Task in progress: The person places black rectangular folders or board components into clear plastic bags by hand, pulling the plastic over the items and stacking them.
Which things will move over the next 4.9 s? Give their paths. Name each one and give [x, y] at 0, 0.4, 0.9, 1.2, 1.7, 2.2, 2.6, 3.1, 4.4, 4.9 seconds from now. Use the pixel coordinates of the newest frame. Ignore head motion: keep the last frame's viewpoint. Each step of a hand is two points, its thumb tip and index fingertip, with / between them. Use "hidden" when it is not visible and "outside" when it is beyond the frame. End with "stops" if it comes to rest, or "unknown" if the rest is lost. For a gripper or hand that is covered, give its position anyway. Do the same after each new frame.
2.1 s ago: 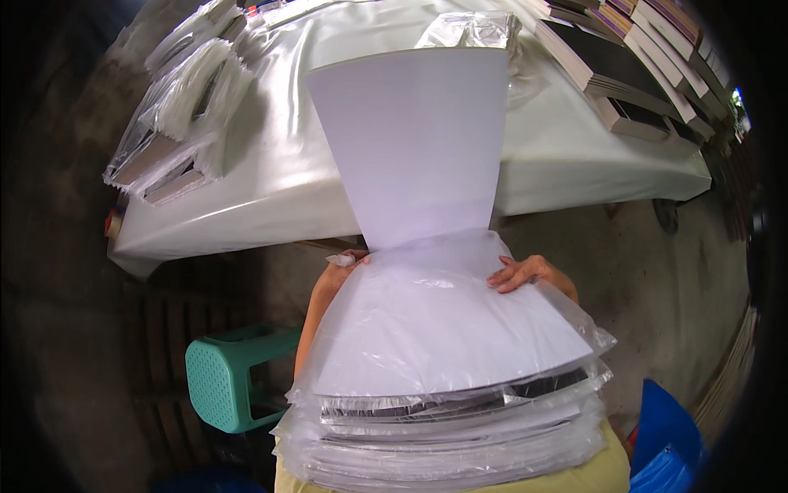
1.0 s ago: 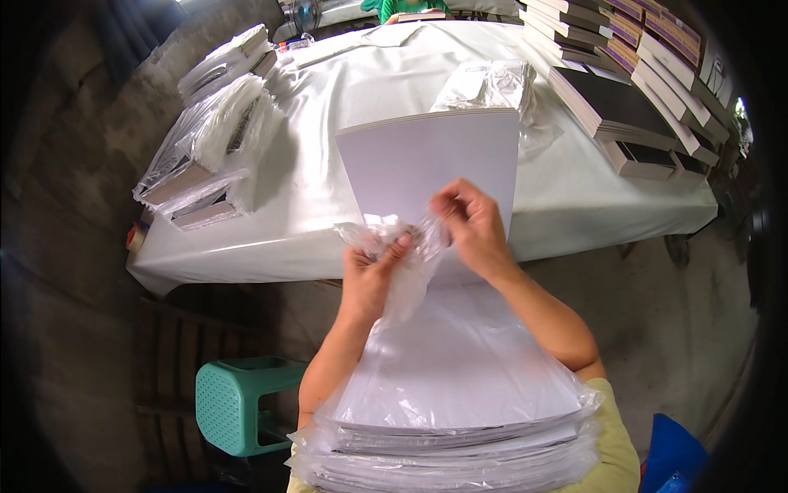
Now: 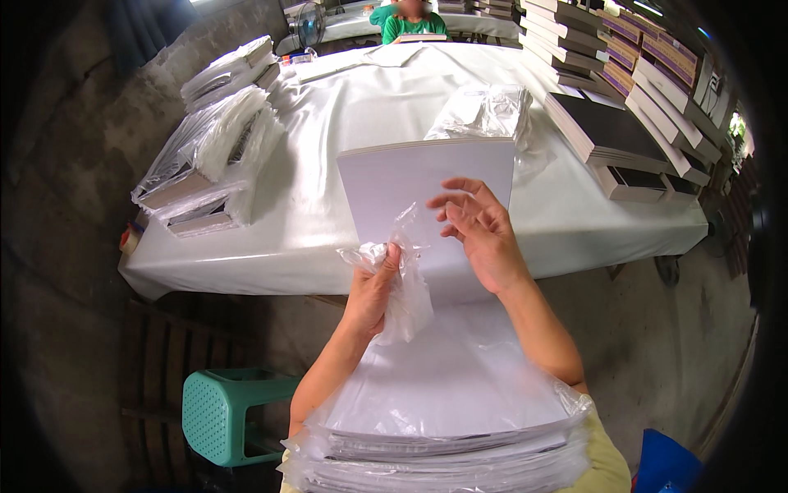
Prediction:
bunch of clear plastic bags: [372, 258] [303, 248] [376, 250] [376, 247] [377, 290] [299, 235] [340, 290] [343, 288] [361, 281] [343, 303]
black and white board: [421, 210] [421, 210] [421, 210] [421, 210] [421, 210] [421, 210] [421, 210] [421, 210] [448, 319] [441, 308]
clear plastic bag: [406, 271] [392, 268] [413, 268] [418, 273] [449, 284] [396, 310] [486, 306] [498, 272] [452, 310] [447, 308]
left hand: [392, 243]/[404, 252] [345, 231]/[351, 228] [418, 241]/[415, 234] [423, 243]/[419, 239] [398, 326]/[414, 280] [267, 280]/[312, 270] [312, 356]/[351, 299] [352, 335]/[372, 282] [382, 306]/[384, 301] [371, 310]/[365, 300]
right hand: [441, 218]/[444, 184] [458, 208]/[463, 184] [435, 218]/[438, 227] [424, 230]/[433, 241] [494, 186]/[483, 205] [564, 299]/[514, 289] [607, 325]/[576, 283] [560, 246]/[532, 193] [566, 293]/[551, 247] [515, 303]/[515, 288]

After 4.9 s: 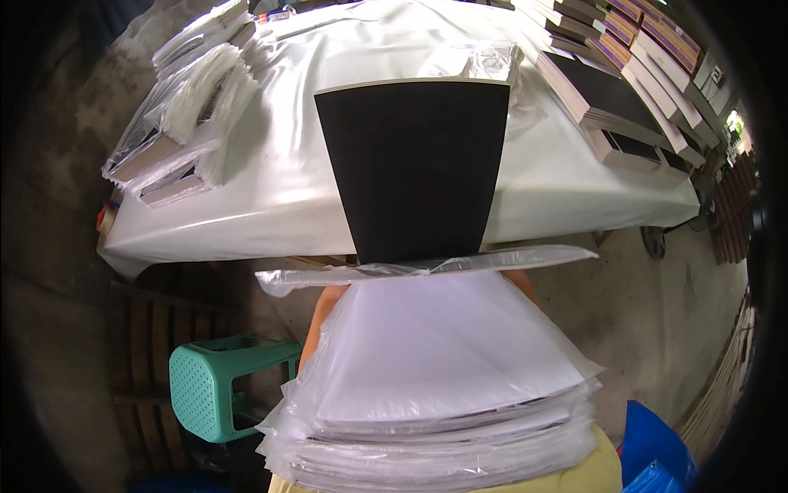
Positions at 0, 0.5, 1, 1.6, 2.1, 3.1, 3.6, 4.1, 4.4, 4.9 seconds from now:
bunch of clear plastic bags: [320, 262] [301, 288] [302, 255] [349, 186] [351, 183] [367, 179] [353, 173] [344, 181] [344, 175] [261, 224]
black and white board: [425, 266] [429, 260] [438, 341] stops
clear plastic bag: [431, 266] [437, 261] [438, 348] stops
clear plastic bag: hidden hidden hidden [394, 183] [405, 186] [423, 205] [412, 236] [409, 228] [412, 268] [391, 242]
left hand: [352, 269]/[346, 259] [333, 274]/[331, 262] [255, 208]/[283, 162] [363, 201]/[369, 200] [387, 188]/[383, 177] [415, 195]/[409, 182] [388, 178]/[389, 180] [381, 179]/[383, 179] [360, 197]/[378, 186] [283, 218]/[295, 200]
right hand: [502, 263]/[501, 248] [517, 269]/[510, 249] [482, 263]/[460, 209] [409, 159]/[411, 162] [431, 172]/[444, 101] [443, 161]/[456, 128] [410, 191]/[407, 174] [425, 181]/[413, 159] [431, 213]/[414, 169] [486, 185]/[452, 130]

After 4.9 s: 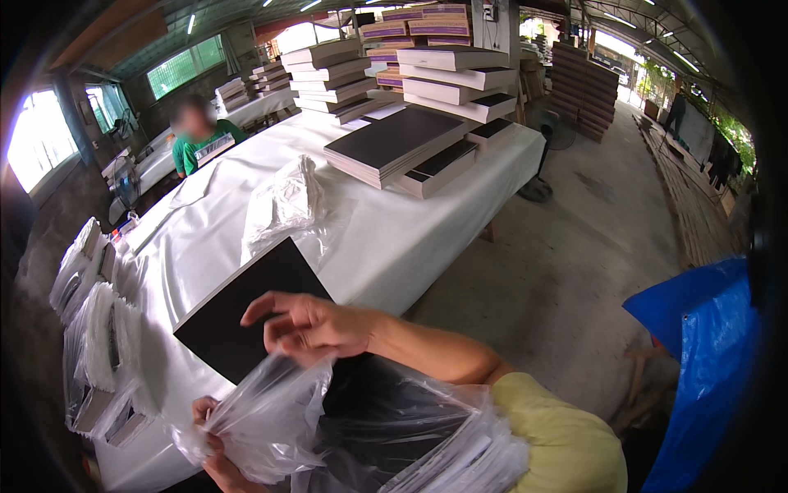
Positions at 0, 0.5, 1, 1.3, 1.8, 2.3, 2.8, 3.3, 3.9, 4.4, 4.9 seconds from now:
bunch of clear plastic bags: [197, 438] [205, 466] [204, 442] [204, 428] [237, 416] [222, 422] [287, 424] [251, 441] [237, 443] [239, 392] [233, 386]
black and white board: [256, 308] [256, 308] [256, 308] [256, 308] [278, 342] [318, 380] [359, 384] [325, 357] [406, 430] stops
clear plastic bag: [271, 413] [273, 375] [246, 401] [257, 383] [265, 315] [334, 369] [365, 380] [329, 352] [414, 434] stops
left hand: [207, 428]/[208, 410] [233, 432]/[228, 413] [223, 429]/[216, 411] [230, 436]/[221, 416] [204, 371]/[182, 343] [233, 430]/[241, 415] [295, 423]/[294, 419] [267, 437]/[250, 429] [195, 431]/[194, 391] [261, 384]/[259, 366] [249, 369]/[250, 361]
right hand: [284, 351]/[246, 323] [356, 372]/[313, 386] [329, 339]/[277, 367] [307, 308]/[283, 284] [322, 265]/[296, 233] [383, 303]/[372, 290] [401, 350]/[393, 344] [384, 333]/[379, 326] [416, 371]/[378, 373] [270, 357]/[257, 349] [269, 352]/[244, 326]

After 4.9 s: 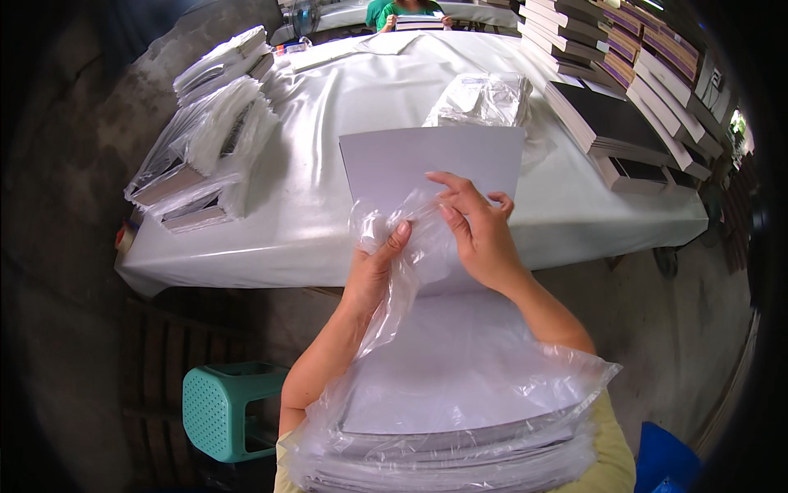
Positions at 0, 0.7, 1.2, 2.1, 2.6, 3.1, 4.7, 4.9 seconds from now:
bunch of clear plastic bags: [373, 230] [237, 246] [395, 229] [332, 314] [323, 290] [293, 267] [332, 164] [307, 187]
black and white board: [428, 191] [428, 191] [428, 191] [428, 191] [428, 191] [428, 191] [436, 205] [446, 217]
clear plastic bag: [416, 234] [376, 265] [453, 262] [585, 265] [491, 261] [468, 276] [447, 151] [457, 163]
left hand: [411, 224]/[406, 217] [268, 222]/[260, 230] [436, 225]/[432, 226] [348, 349]/[365, 285] [318, 294]/[318, 243] [282, 286]/[298, 232] [333, 171]/[334, 141] [329, 196]/[335, 173]
right hand: [438, 221]/[436, 179] [481, 193]/[480, 175] [453, 211]/[456, 232] [581, 140]/[567, 168] [518, 331]/[459, 285] [540, 200]/[488, 174] [527, 166]/[526, 134] [546, 164]/[542, 140]

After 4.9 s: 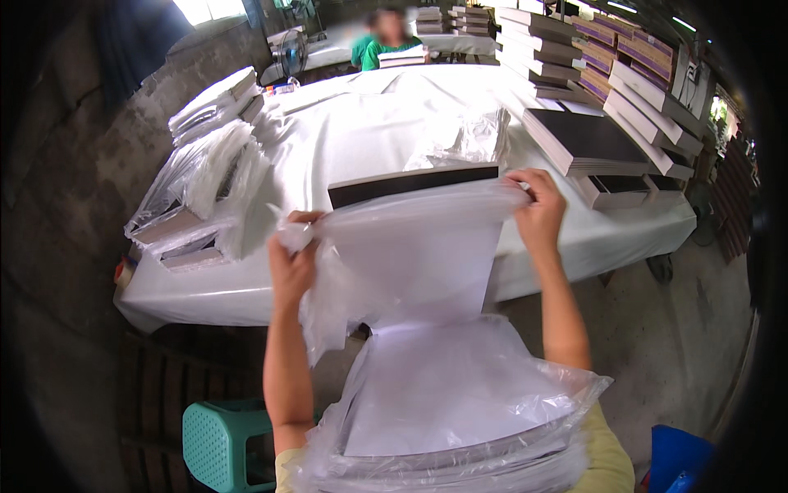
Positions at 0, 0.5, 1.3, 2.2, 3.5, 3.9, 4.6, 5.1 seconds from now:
bunch of clear plastic bags: [297, 234] [344, 337] [338, 315] [361, 290] [365, 283] [374, 285] [311, 347] [345, 307]
black and white board: [421, 259] [442, 389] [431, 401] stops
clear plastic bag: [419, 216] [446, 394] [433, 406] stops
clear plastic bag: hidden hidden hidden [399, 304] [411, 299] [410, 300] [439, 301] [466, 282]
left hand: [318, 242]/[321, 220] [367, 346]/[370, 332] [296, 275]/[323, 233] [385, 277]/[390, 276] [404, 273]/[399, 274] [416, 280]/[408, 275] [330, 391]/[343, 360] [299, 296]/[345, 259]
right hand: [520, 194]/[513, 172] [511, 327]/[503, 310] [392, 306]/[382, 261] [408, 247]/[408, 222] [418, 246]/[426, 225] [416, 259]/[429, 243] [537, 185]/[526, 162] [559, 220]/[492, 211]

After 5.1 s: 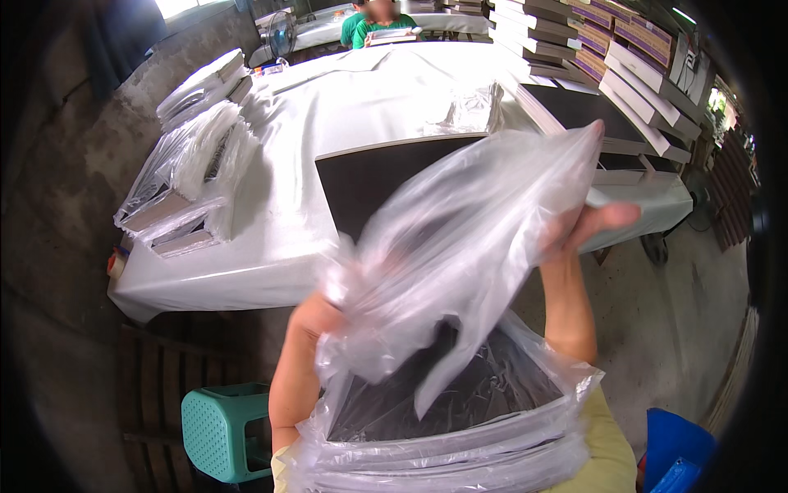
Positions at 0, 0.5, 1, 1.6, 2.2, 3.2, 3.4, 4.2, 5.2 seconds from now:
bunch of clear plastic bags: [339, 277] [311, 277] [309, 208] [256, 310] [296, 335] [316, 299] [351, 289] [323, 234] [364, 255]
black and white board: [388, 191] [388, 191] [388, 191] [409, 266] [426, 291] [438, 374] stops
clear plastic bag: [468, 246] [466, 313] [415, 207] [418, 274] [429, 287] [444, 379] stops
clear plastic bag: hidden hidden hidden hidden hidden hidden hidden [392, 227] [428, 268]
left hand: [291, 266]/[340, 228] [276, 301]/[297, 232] [327, 223]/[319, 189] [294, 300]/[299, 280] [348, 318]/[349, 309] [296, 256]/[319, 221] [327, 237]/[337, 192] [372, 239]/[351, 198] [416, 264]/[382, 219]
right hand: [562, 190]/[492, 179] [526, 277]/[457, 278] [507, 198]/[507, 176] [544, 218]/[546, 210] [484, 298]/[483, 286] [464, 261]/[465, 239] [375, 288]/[372, 239] [403, 221]/[405, 195] [436, 215]/[441, 194]

